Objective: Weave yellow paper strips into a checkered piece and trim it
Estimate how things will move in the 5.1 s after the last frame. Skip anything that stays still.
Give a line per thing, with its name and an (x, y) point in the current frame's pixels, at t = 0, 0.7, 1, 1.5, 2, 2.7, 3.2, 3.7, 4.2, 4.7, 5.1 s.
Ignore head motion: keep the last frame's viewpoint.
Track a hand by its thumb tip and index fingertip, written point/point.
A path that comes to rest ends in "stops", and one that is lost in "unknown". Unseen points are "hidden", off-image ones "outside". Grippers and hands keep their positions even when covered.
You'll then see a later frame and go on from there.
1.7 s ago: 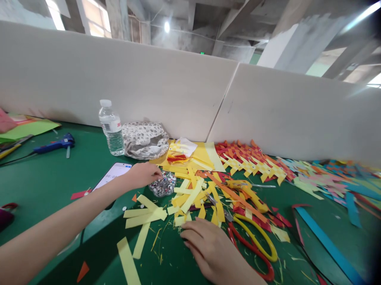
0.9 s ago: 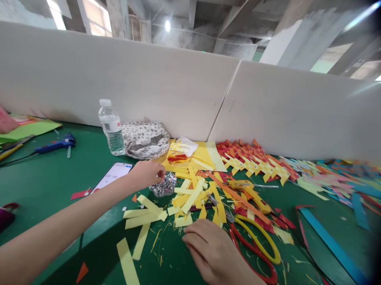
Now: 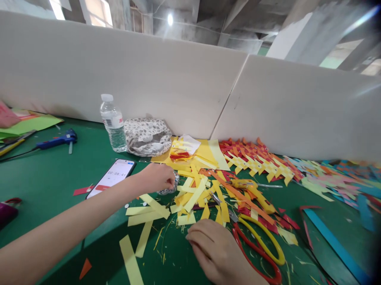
googly eye: (127, 206) (156, 212) (170, 214) (197, 220) (199, 217) (198, 219) stops
left hand: (170, 184)/(170, 187) (140, 197)/(141, 196) (143, 198)/(140, 204) (201, 221)/(196, 229) (198, 217)/(198, 221) (198, 220)/(199, 222) (198, 220)/(199, 223) stops
right hand: (196, 241)/(186, 240) (189, 240)/(179, 222) (191, 240)/(181, 224) (203, 226)/(200, 217) (204, 219)/(199, 219) (204, 221)/(199, 221) (205, 221)/(200, 221) (204, 221)/(198, 220) (204, 221)/(199, 219) (204, 222)/(199, 220) (203, 222)/(197, 222)

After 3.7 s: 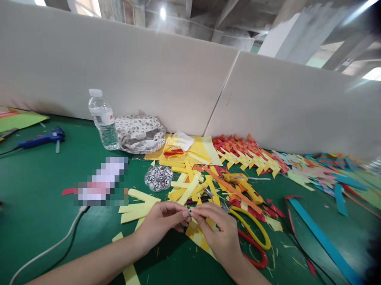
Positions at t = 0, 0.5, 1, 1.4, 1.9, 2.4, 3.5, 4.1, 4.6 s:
right hand: (196, 213)/(191, 213) (197, 213)/(192, 212) (197, 214)/(192, 213) (196, 214)/(190, 215) (191, 218)/(190, 220) (193, 217)/(192, 217) (192, 217)/(192, 216) stops

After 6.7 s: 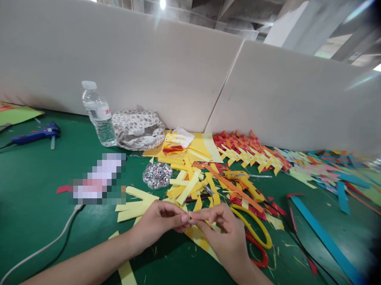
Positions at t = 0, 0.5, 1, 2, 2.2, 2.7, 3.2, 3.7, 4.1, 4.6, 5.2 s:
left hand: (189, 218)/(191, 221) (190, 218)/(191, 221) (189, 221)/(190, 225) (191, 217)/(191, 223) (192, 216)/(191, 223) (190, 217)/(188, 222) (188, 213)/(185, 217) (187, 211)/(185, 212) (188, 214)/(184, 217) (188, 211)/(185, 212) (188, 211)/(184, 216)
right hand: (195, 220)/(212, 225) (194, 218)/(211, 225) (194, 221)/(209, 229) (193, 218)/(212, 225) (194, 218)/(209, 224) (203, 222)/(199, 228) (200, 216)/(211, 215) (194, 214)/(207, 207) stops

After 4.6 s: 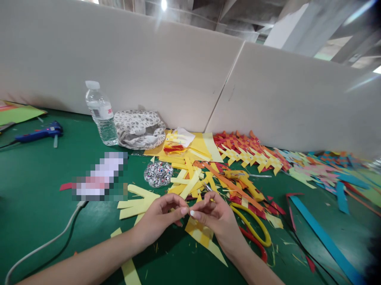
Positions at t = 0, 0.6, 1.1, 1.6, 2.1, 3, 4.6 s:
googly eye: (192, 213) (191, 214) (194, 210) (190, 214) (187, 218) (192, 211) (188, 229)
left hand: (189, 208)/(186, 209) (189, 208)/(185, 213) (186, 204)/(189, 210) (188, 212)/(192, 215) (186, 214)/(187, 215) (179, 194)/(180, 211) (180, 241)/(181, 241)
right hand: (194, 212)/(207, 205) (193, 213)/(206, 205) (195, 209)/(209, 203) (193, 214)/(207, 208) (190, 221)/(203, 226) (194, 212)/(208, 208) (192, 231)/(192, 230)

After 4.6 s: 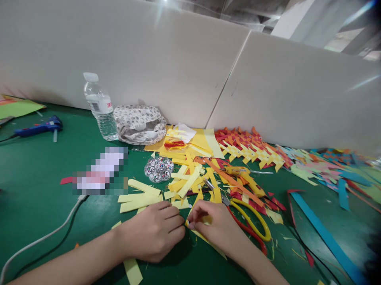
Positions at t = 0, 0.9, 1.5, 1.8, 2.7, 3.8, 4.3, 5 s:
googly eye: (188, 224) (188, 222) hidden hidden (180, 226) hidden hidden hidden
woven yellow checkered paper piece: (200, 226) (200, 226) (200, 226) (202, 225) (195, 233) (226, 151) hidden hidden
pale yellow folded paper strip: (190, 181) (190, 181) (190, 181) (190, 181) (190, 181) (190, 181) (187, 180) (183, 178)
left hand: (181, 235)/(181, 235) (180, 231)/(187, 229) (181, 231)/(185, 230) (182, 230)/(190, 228) (185, 228)/(179, 223) (184, 228)/(183, 222) (176, 208)/(170, 232) (172, 194)/(177, 207)
right hand: (193, 226)/(193, 224) (193, 225)/(194, 225) (195, 227)/(196, 222) (201, 207)/(206, 210) (193, 220)/(201, 220) (190, 167)/(190, 162) (209, 169)/(209, 160) (214, 181)/(212, 170)

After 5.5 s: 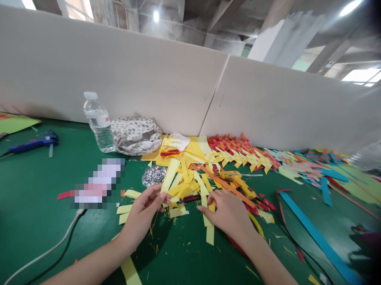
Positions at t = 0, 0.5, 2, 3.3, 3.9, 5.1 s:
pale yellow folded paper strip: (170, 177) (174, 187) (171, 185) (163, 176) (171, 188) (176, 203)
pale yellow paper strip: (202, 187) (203, 195) (188, 206) (177, 239) stops
left hand: (165, 192)/(165, 187) (169, 197)/(167, 194) (165, 196)/(172, 203) (164, 192)/(159, 183) (170, 197)/(164, 196) (174, 203)/(171, 204)
right hand: (200, 205)/(212, 208) (203, 196)/(205, 202) (203, 194)/(202, 188) (197, 205)/(194, 204) (194, 204)/(183, 199) (208, 196)/(210, 194)

